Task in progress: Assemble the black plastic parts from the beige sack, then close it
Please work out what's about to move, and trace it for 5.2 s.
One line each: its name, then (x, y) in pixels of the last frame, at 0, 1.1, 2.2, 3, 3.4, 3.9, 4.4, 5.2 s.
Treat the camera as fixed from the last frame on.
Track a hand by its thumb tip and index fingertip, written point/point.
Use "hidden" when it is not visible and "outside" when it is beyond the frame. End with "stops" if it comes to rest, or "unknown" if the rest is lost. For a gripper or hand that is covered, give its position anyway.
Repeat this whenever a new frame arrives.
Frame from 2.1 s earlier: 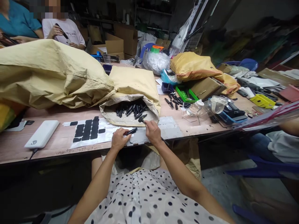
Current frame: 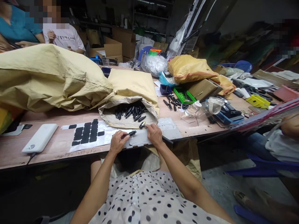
small hammer with black handle: (152, 131) (152, 132) (152, 132) (140, 138) (140, 139) (142, 136) (154, 131) (152, 130)
black plastic part: hidden hidden (124, 126) (127, 136) (127, 136) (129, 135) (129, 135) (130, 159)
left hand: (128, 135)/(128, 136) (130, 155)/(130, 155) (124, 126)/(123, 124) (128, 137)/(129, 135) (129, 137)/(129, 135) (129, 137)/(130, 135) (129, 137)/(129, 135) (132, 160)/(133, 159)
right hand: (149, 129)/(144, 125) (147, 129)/(144, 126) (147, 130)/(144, 126) (137, 138)/(132, 133) (136, 138)/(131, 133) (138, 136)/(134, 131) (148, 128)/(144, 125) (147, 128)/(144, 125)

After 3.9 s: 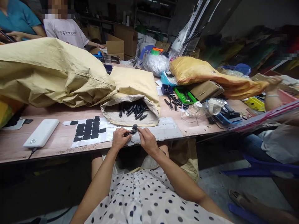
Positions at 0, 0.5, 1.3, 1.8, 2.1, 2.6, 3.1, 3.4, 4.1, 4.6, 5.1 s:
small hammer with black handle: (143, 134) (154, 129) (152, 129) (154, 130) (153, 130) (153, 129) (147, 130) (140, 135) (144, 132) (155, 129) (154, 128)
black plastic part: (130, 133) (130, 133) (130, 157) hidden hidden hidden hidden hidden hidden hidden hidden
black plastic part: hidden hidden hidden hidden (141, 117) (129, 131) (129, 131) (126, 132) (130, 131) (130, 133) (136, 157)
left hand: (130, 134)/(131, 133) (130, 135)/(130, 133) (132, 157)/(132, 157) (142, 132)/(141, 136) (141, 118)/(141, 117) (127, 132)/(128, 131) (127, 134)/(128, 132) (128, 134)/(128, 132) (128, 134)/(129, 132) (128, 134)/(128, 133) (135, 160)/(135, 159)
right hand: (139, 134)/(135, 128) (148, 126)/(145, 123) (147, 126)/(145, 123) (148, 127)/(145, 125) (147, 127)/(145, 125) (148, 127)/(145, 124) (144, 128)/(139, 124) (135, 134)/(130, 129) (140, 130)/(136, 126) (149, 124)/(147, 121) (148, 124)/(147, 121)

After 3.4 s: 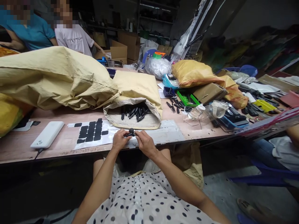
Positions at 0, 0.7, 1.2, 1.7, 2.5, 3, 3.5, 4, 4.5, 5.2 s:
small hammer with black handle: (141, 138) (145, 135) (157, 132) (156, 131) (155, 130) (156, 130) (149, 131) (140, 139) (146, 133) (155, 130)
black plastic part: (128, 134) (132, 133) (132, 135) (137, 160) hidden hidden hidden hidden hidden hidden
black plastic part: hidden hidden hidden hidden (122, 116) (130, 133) (130, 133) (127, 134) (131, 133) (131, 135)
left hand: (129, 136)/(130, 134) (130, 136)/(130, 134) (130, 137)/(130, 135) (136, 163)/(136, 162) (123, 118)/(122, 117) (128, 134)/(128, 132) (129, 135)/(129, 133) (129, 135)/(130, 134) (129, 135)/(130, 133) (131, 138)/(130, 137)
right hand: (137, 137)/(132, 132) (141, 133)/(137, 129) (151, 127)/(148, 124) (150, 127)/(149, 124) (150, 127)/(148, 124) (150, 127)/(148, 124) (146, 128)/(142, 124) (136, 137)/(131, 133) (142, 131)/(138, 126) (150, 126)/(148, 124)

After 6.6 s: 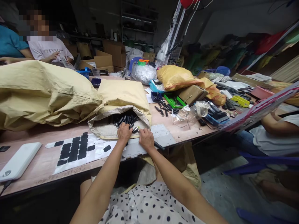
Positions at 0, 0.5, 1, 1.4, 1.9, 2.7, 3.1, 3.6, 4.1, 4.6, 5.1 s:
small hammer with black handle: (147, 138) (147, 137) (135, 141) (132, 148) (137, 141) (146, 136) (146, 135) (147, 136) (146, 137) (147, 136) (133, 145)
black plastic part: hidden (120, 144) (120, 143) (118, 145) (121, 144) (120, 145) (128, 172) hidden hidden hidden hidden
black plastic part: hidden hidden hidden hidden hidden hidden hidden hidden (118, 121) (123, 143) (120, 144)
left hand: (130, 128)/(130, 127) (119, 145)/(120, 143) (120, 146)/(121, 144) (120, 146)/(121, 145) (120, 146)/(121, 145) (121, 147)/(121, 147) (127, 175)/(129, 172) (135, 147)/(135, 147) (119, 122)/(118, 122) (121, 145)/(122, 143) (121, 145)/(123, 143)
right hand: (140, 134)/(138, 131) (141, 133)/(139, 131) (132, 139)/(128, 135) (128, 146)/(122, 142) (133, 139)/(128, 136) (139, 131)/(137, 129) (139, 131)/(137, 129) (139, 132)/(137, 129) (138, 132)/(136, 130) (139, 131)/(137, 129) (129, 143)/(124, 138)

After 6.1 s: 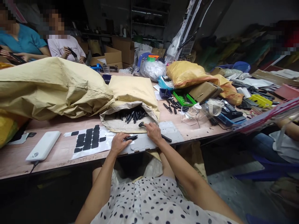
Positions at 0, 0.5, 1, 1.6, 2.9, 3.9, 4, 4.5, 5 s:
small hammer with black handle: (154, 131) (154, 132) (154, 132) (154, 132) (153, 134) (154, 132) (154, 132) (156, 134) (146, 150)
black plastic part: (131, 138) (134, 145) hidden hidden hidden hidden hidden hidden hidden
black plastic part: hidden hidden hidden hidden hidden (123, 131) (128, 136) (130, 141) (130, 141)
left hand: (130, 140)/(130, 136) (134, 147)/(134, 146) (132, 168)/(132, 164) (125, 121)/(124, 123) (131, 114)/(130, 113) (125, 132)/(124, 131) (128, 137)/(128, 135) (132, 142)/(131, 140) (132, 142)/(132, 141)
right hand: (146, 127)/(142, 125) (146, 128)/(143, 125) (146, 128)/(143, 125) (145, 129)/(143, 126) (145, 130)/(143, 128) (146, 129)/(145, 126) (146, 129)/(146, 128) (151, 133)/(150, 133) (142, 149)/(137, 143)

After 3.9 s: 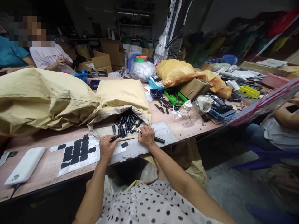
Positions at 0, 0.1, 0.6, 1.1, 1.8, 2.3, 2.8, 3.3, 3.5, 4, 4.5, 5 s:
small hammer with black handle: (148, 134) (148, 135) (149, 137) (139, 156) (146, 147) (153, 138) stops
black plastic part: (115, 138) (121, 142) (124, 147) (124, 147) (125, 148) (126, 149) (128, 158) (132, 170) (132, 171) hidden hidden hidden
black plastic part: (114, 129) (114, 129) (114, 129) (114, 129) (114, 129) (114, 129) (114, 129) (114, 129) (114, 129) (114, 129) (112, 130) (121, 146)
left hand: (117, 139)/(117, 137) (121, 143)/(121, 142) (125, 148)/(125, 146) (126, 148)/(125, 147) (126, 149)/(126, 147) (126, 150)/(126, 149) (128, 161)/(128, 159) (130, 172)/(131, 171) (130, 172)/(131, 171) (117, 136)/(119, 137) (114, 133)/(114, 133) (120, 148)/(120, 145)
right hand: (139, 133)/(138, 130) (139, 133)/(139, 131) (145, 136)/(143, 137) (136, 155)/(130, 149) (143, 145)/(138, 140) (148, 136)/(146, 134) stops

